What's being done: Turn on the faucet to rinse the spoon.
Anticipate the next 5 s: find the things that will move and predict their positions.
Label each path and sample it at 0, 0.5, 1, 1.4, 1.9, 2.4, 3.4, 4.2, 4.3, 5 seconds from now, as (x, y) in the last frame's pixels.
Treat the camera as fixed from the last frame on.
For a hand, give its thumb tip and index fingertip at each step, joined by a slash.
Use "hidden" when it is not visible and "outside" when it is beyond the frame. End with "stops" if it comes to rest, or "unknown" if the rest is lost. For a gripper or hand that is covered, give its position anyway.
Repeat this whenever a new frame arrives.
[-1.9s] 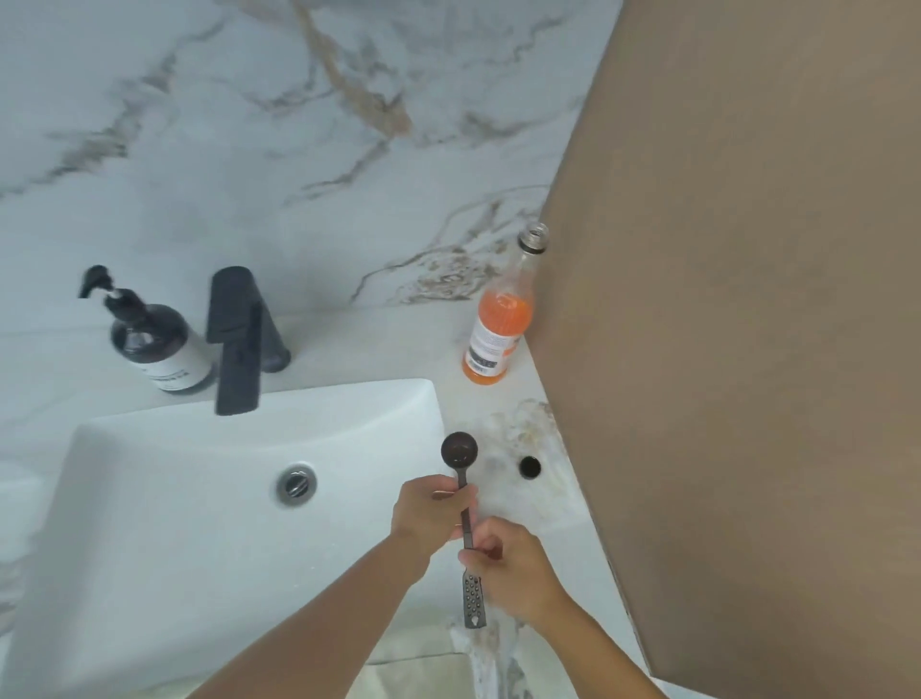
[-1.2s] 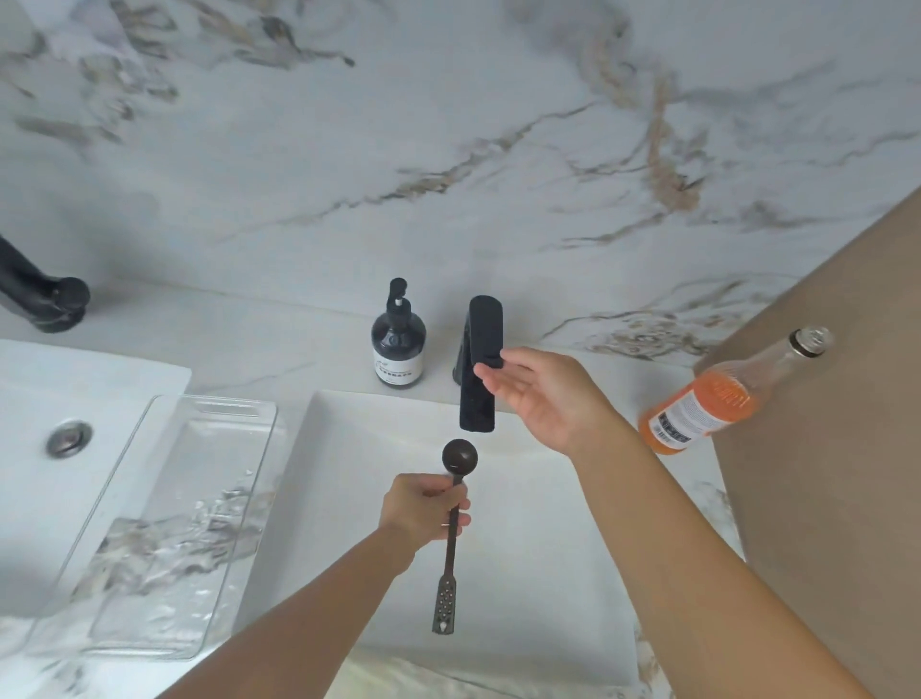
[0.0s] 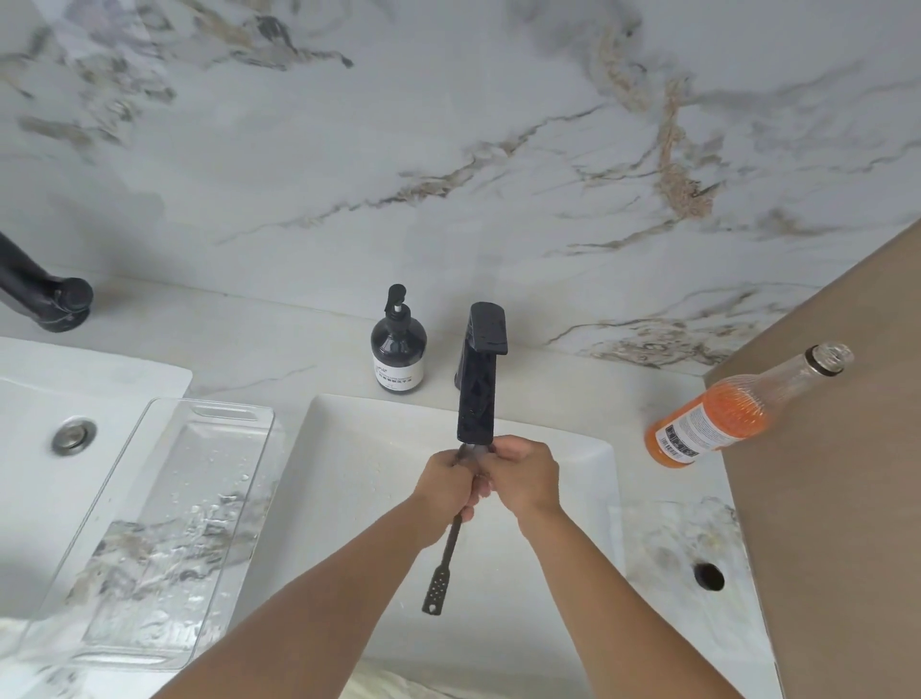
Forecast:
dark long-handled spoon: (453, 530) (441, 529) (459, 549) (496, 526) (520, 416) (498, 415) (495, 496) (464, 548) (465, 547) (446, 476)
left hand: (472, 455)/(485, 476) (474, 442)/(472, 484) (473, 455)/(476, 492) (459, 461)/(472, 460) (453, 459)/(470, 467) (476, 470)/(470, 491) (467, 441)/(470, 450) (448, 432)/(484, 469) (456, 429)/(486, 464) (446, 474)/(454, 487)
right hand: (477, 457)/(475, 462) (474, 472)/(453, 452) (465, 439)/(458, 464) (458, 463)/(461, 481) (499, 438)/(507, 422) (482, 435)/(476, 448) (513, 504)/(501, 539) (458, 557)/(470, 569) (470, 524)/(484, 512) (487, 437)/(494, 425)

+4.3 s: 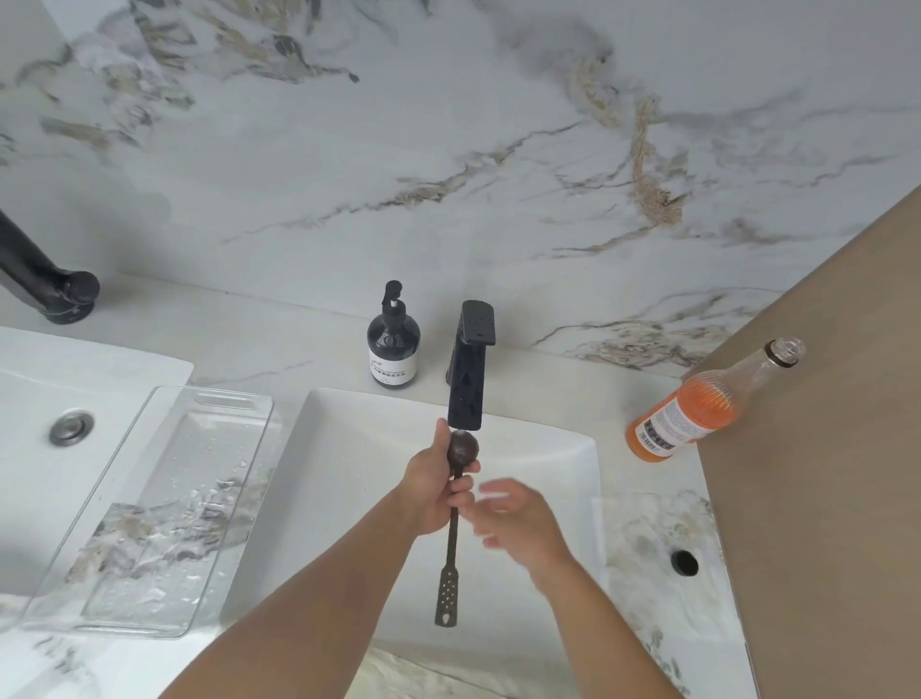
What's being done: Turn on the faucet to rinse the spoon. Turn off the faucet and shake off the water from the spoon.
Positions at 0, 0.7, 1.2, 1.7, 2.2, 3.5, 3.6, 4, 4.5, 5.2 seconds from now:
dark long-handled spoon: (453, 529) (437, 463) (513, 427) (474, 448) (399, 438) (495, 448) (479, 465) (420, 443) (463, 501) (480, 417)
left hand: (446, 418)/(474, 452) (436, 461)/(444, 473) (442, 444)/(451, 438) (403, 451)/(408, 434) (329, 430)/(329, 413) (431, 446)/(434, 445) (411, 444)/(412, 444) (355, 446)/(351, 441) (391, 553)/(396, 551) (451, 373)/(470, 345)
right hand: (458, 506)/(472, 497) (475, 426)/(482, 417) (563, 420)/(569, 412) (522, 430)/(523, 429) (458, 438)/(453, 438) (532, 378)/(540, 344) (496, 374)/(492, 328) (496, 415)/(473, 359) (517, 447)/(506, 444) (529, 537)/(472, 470)

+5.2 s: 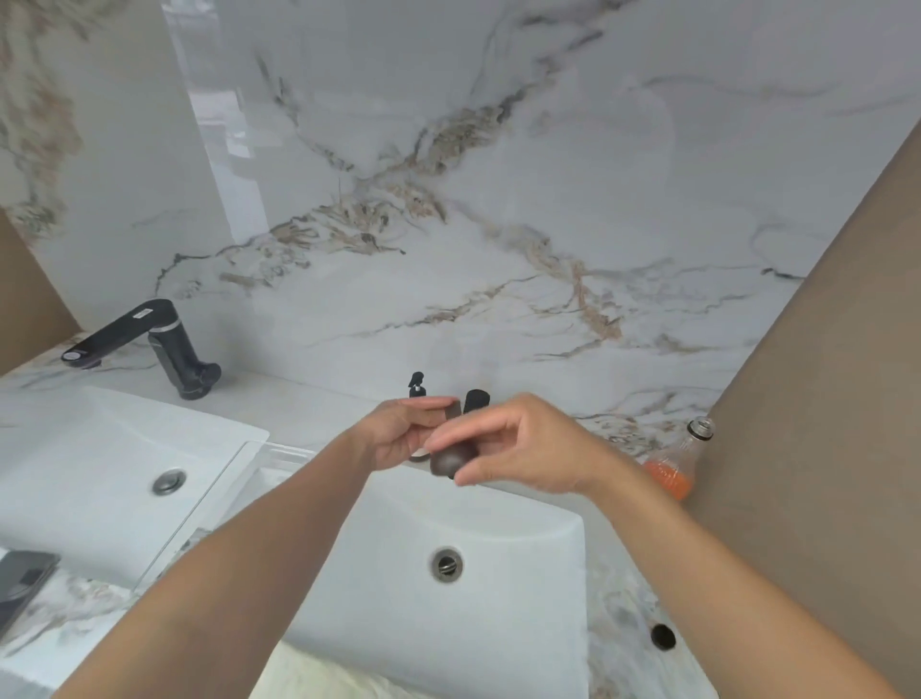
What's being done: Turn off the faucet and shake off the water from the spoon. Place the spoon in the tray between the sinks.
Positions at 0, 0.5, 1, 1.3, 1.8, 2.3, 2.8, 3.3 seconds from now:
dark long-handled spoon: (452, 440) (421, 473) (412, 478) (408, 469) (319, 529) (248, 503) (239, 535) (236, 537)
left hand: (444, 424)/(459, 408) (415, 406)/(417, 394) (412, 444)/(429, 432) (393, 533)/(402, 530) (280, 577)/(285, 586) (213, 560)/(216, 564) (203, 587)/(201, 588) (205, 585)/(199, 586)
right hand: (457, 479)/(432, 444) (433, 539)/(412, 548) (394, 540)/(380, 515) (412, 405)/(414, 394) (335, 504)/(349, 501) (250, 508)/(245, 500) (234, 528)/(247, 529) (219, 536)/(233, 529)

